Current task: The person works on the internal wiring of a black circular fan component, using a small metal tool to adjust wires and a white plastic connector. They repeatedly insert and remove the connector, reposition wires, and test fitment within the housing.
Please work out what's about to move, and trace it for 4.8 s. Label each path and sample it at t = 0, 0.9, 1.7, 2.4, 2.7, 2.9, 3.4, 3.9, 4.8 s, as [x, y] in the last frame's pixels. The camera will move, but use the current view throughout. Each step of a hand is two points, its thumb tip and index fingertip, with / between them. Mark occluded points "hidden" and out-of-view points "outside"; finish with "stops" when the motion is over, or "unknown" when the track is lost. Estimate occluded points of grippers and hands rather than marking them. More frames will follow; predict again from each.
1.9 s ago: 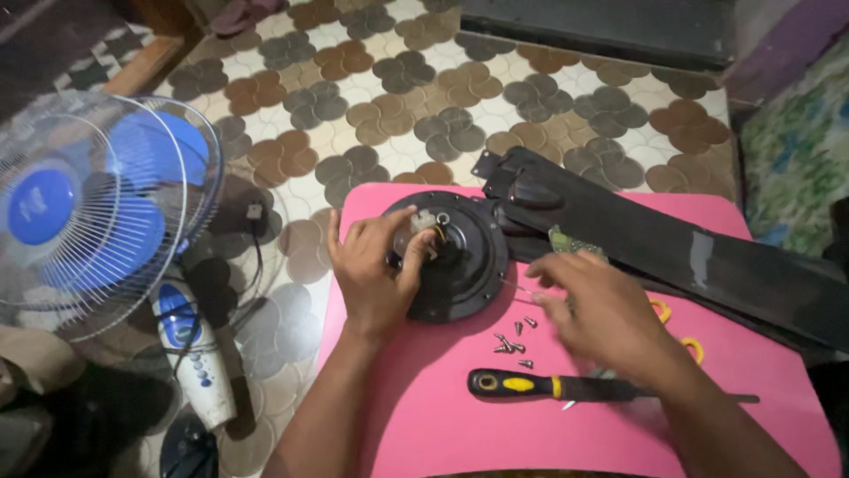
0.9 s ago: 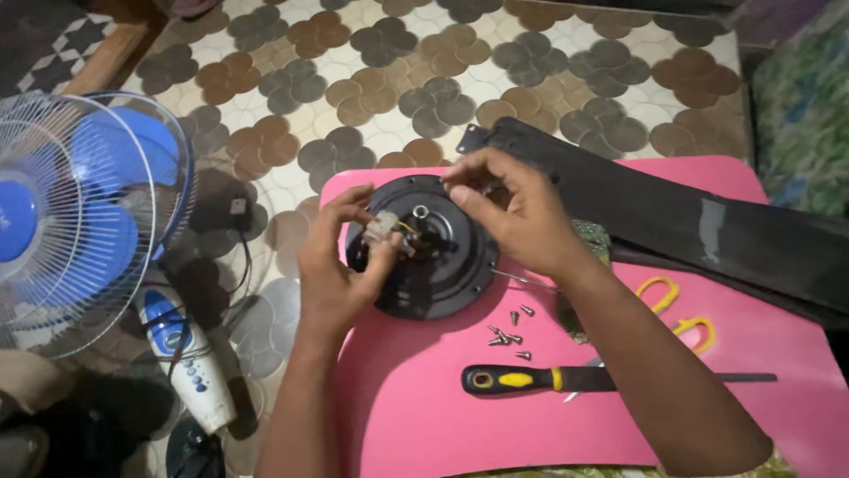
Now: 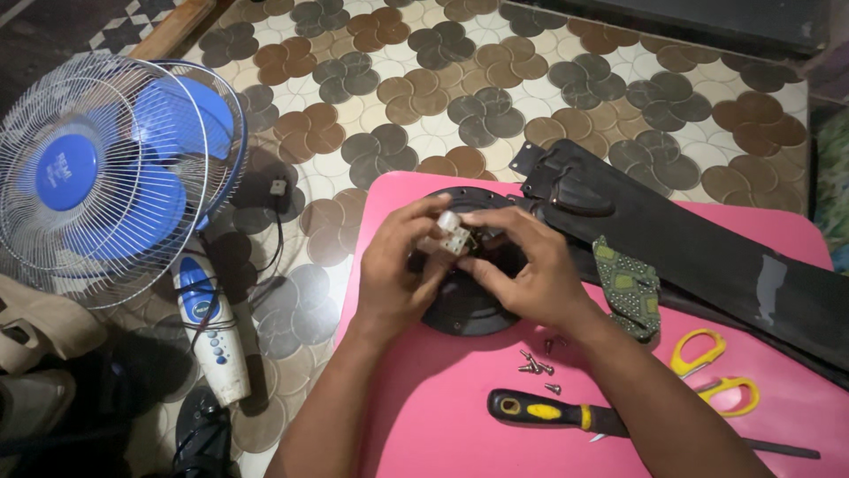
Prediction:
white plastic wire connector: [448, 235] [457, 252] [464, 255] [450, 233] [445, 228] [440, 225] [447, 229] [453, 232] [464, 221]
left hand: [450, 255]/[435, 232] [446, 270]/[440, 222] [450, 271]/[447, 226] [450, 246]/[443, 214] [442, 237]/[434, 214] [440, 233]/[430, 216] [450, 242]/[438, 213] [448, 243]/[441, 217] [457, 226]/[454, 212]
right hand: [470, 264]/[472, 220] [481, 296]/[484, 259] [479, 297]/[494, 257] [507, 260]/[488, 219] [515, 261]/[506, 251] [470, 290]/[474, 271] [471, 264]/[481, 252] [488, 267]/[506, 245] [491, 242]/[487, 209]

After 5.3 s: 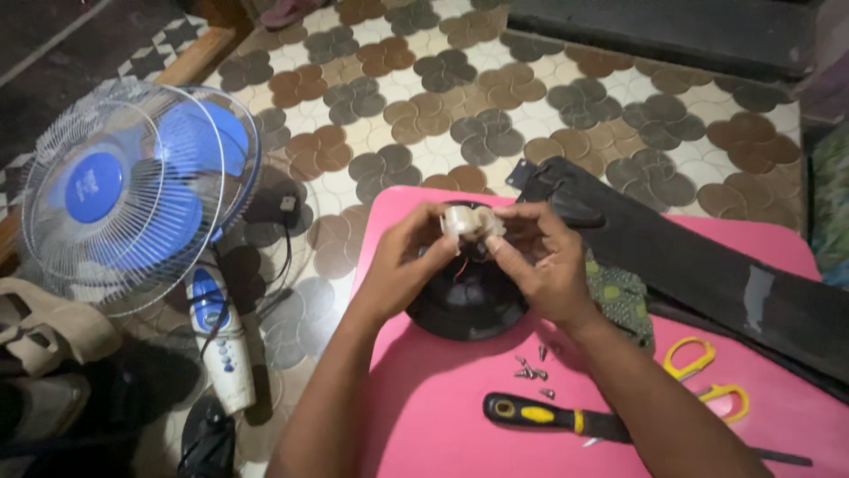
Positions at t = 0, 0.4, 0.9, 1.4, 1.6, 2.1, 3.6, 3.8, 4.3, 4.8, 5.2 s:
white plastic wire connector: [471, 223] [475, 219] [472, 229] [470, 230] [463, 234] [467, 242] [473, 236] [475, 236] [468, 238] [461, 234] [462, 221]
left hand: [458, 241]/[460, 220] [455, 282]/[448, 251] [473, 284]/[452, 259] [471, 305]/[456, 239] [474, 283]/[449, 219] [444, 239]/[459, 220] [449, 246]/[456, 216] [450, 249]/[460, 221] [433, 254]/[456, 221] [437, 233]/[433, 218] [471, 259]/[450, 200]
right hand: [496, 245]/[500, 215] [498, 243]/[506, 215] [499, 248]/[504, 220] [495, 247]/[500, 219] [487, 250]/[492, 224] [487, 260]/[491, 236] [501, 245]/[495, 219] [499, 250]/[494, 223] [498, 263]/[501, 217] [486, 274]/[488, 227] [501, 263]/[496, 223]

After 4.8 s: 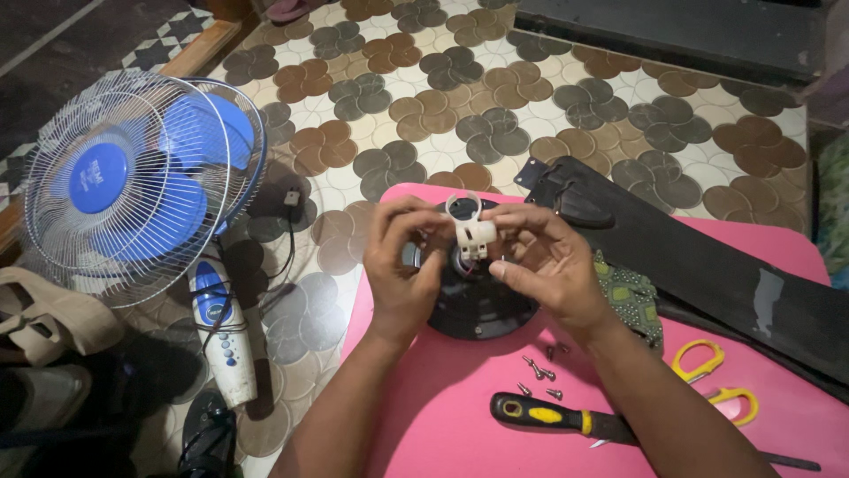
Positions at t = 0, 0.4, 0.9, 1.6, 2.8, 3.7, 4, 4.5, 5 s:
white plastic wire connector: [472, 231] [475, 218] [481, 226] [483, 222] [526, 253] [507, 238] [501, 233] [505, 231] [493, 236]
left hand: [448, 230]/[444, 215] [483, 256]/[463, 197] [473, 239]/[473, 208] [466, 233]/[476, 211] [462, 279]/[480, 232] [474, 260]/[485, 230] [475, 257]/[479, 239] [480, 253]/[472, 244] [473, 261]/[469, 241]
right hand: [498, 272]/[500, 224] [514, 260]/[509, 220] [501, 248]/[486, 209] [521, 235]/[503, 205] [590, 270]/[528, 225] [528, 249]/[516, 213] [526, 244]/[516, 204] [519, 242]/[520, 201] [501, 259]/[507, 207]

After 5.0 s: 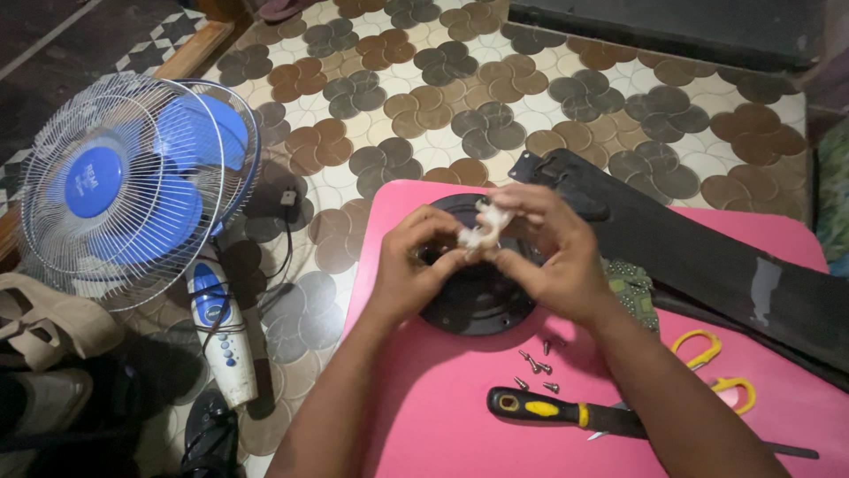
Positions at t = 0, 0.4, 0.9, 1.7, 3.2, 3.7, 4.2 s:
white plastic wire connector: [484, 230] [476, 226] [490, 224] [475, 225] [464, 227] [470, 245] [476, 243]
left hand: [465, 255]/[460, 235] [462, 255]/[466, 226] [466, 258]/[471, 226] [469, 255]/[465, 229] [444, 269]/[414, 260] [482, 277]/[476, 216] [470, 263]/[477, 227]
right hand: [493, 253]/[497, 200] [486, 244]/[489, 189] [510, 224]/[513, 188] [521, 239]/[482, 205] [514, 260]/[470, 235] [498, 252]/[478, 224] [495, 256]/[495, 224]

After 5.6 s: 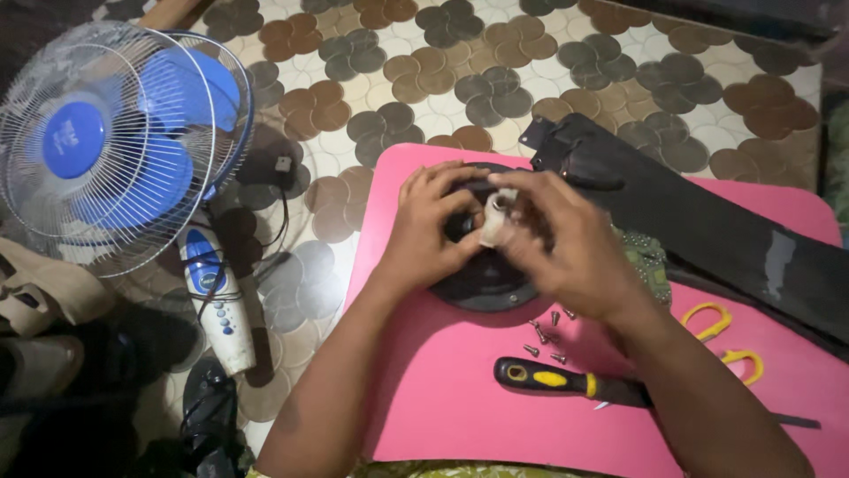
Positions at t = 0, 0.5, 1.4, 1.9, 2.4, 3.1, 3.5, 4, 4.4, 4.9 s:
black round fan motor housing: [488, 240] [492, 236] [490, 243] [491, 275] [520, 273] stops
white plastic wire connector: [496, 218] [514, 196] [515, 207] [512, 200] [531, 177] [523, 160] [529, 175] [522, 194] [515, 198] [527, 180]
left hand: [480, 237]/[472, 217] [491, 249]/[479, 190] [498, 226]/[497, 202] [490, 226]/[487, 225] [520, 272]/[510, 207] [508, 321]/[518, 254] [504, 321]/[522, 258] [513, 328]/[522, 261] [512, 326]/[521, 260] [513, 328]/[521, 267]
right hand: [501, 233]/[500, 185] [520, 218]/[514, 195] [505, 224]/[507, 174] [497, 221]/[494, 180] [511, 193]/[523, 153] [502, 172]/[511, 147] [543, 171]/[522, 155] [532, 208]/[512, 165] [527, 207]/[514, 191] [531, 182]/[517, 146]

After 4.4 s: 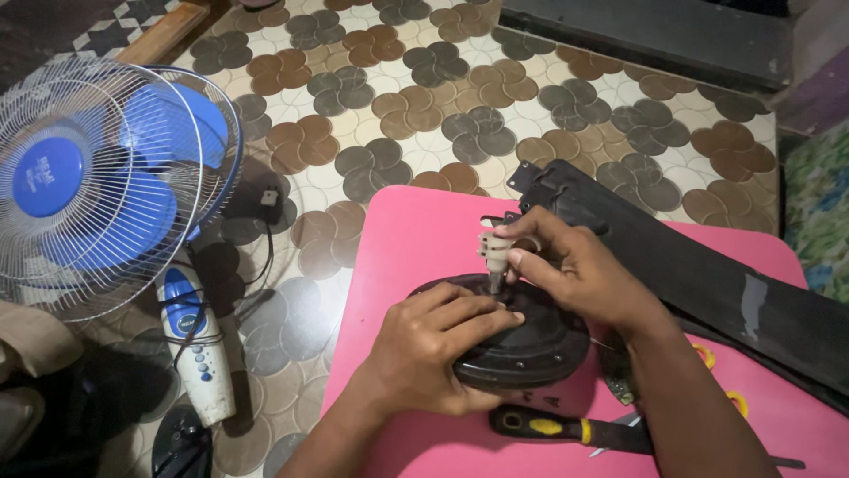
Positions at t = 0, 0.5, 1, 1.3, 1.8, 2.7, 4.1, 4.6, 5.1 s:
black round fan motor housing: [509, 332] [506, 337] [508, 340] [512, 340] [512, 351] stops
white plastic wire connector: [503, 250] [516, 234] [499, 226] [535, 214] [539, 242] [512, 229] stops
left hand: [503, 385]/[512, 319] [504, 388]/[513, 327] [503, 393]/[511, 330] [497, 391]/[508, 330] [505, 405]/[508, 333] [509, 401]/[515, 336] stops
right hand: [515, 259]/[502, 242] [520, 237]/[505, 201] [513, 216]/[496, 190] [548, 196]/[519, 193] [533, 262]/[523, 230] [495, 214]/[487, 207] [506, 223]/[485, 214] [505, 210]/[493, 211] [501, 206]/[495, 210]

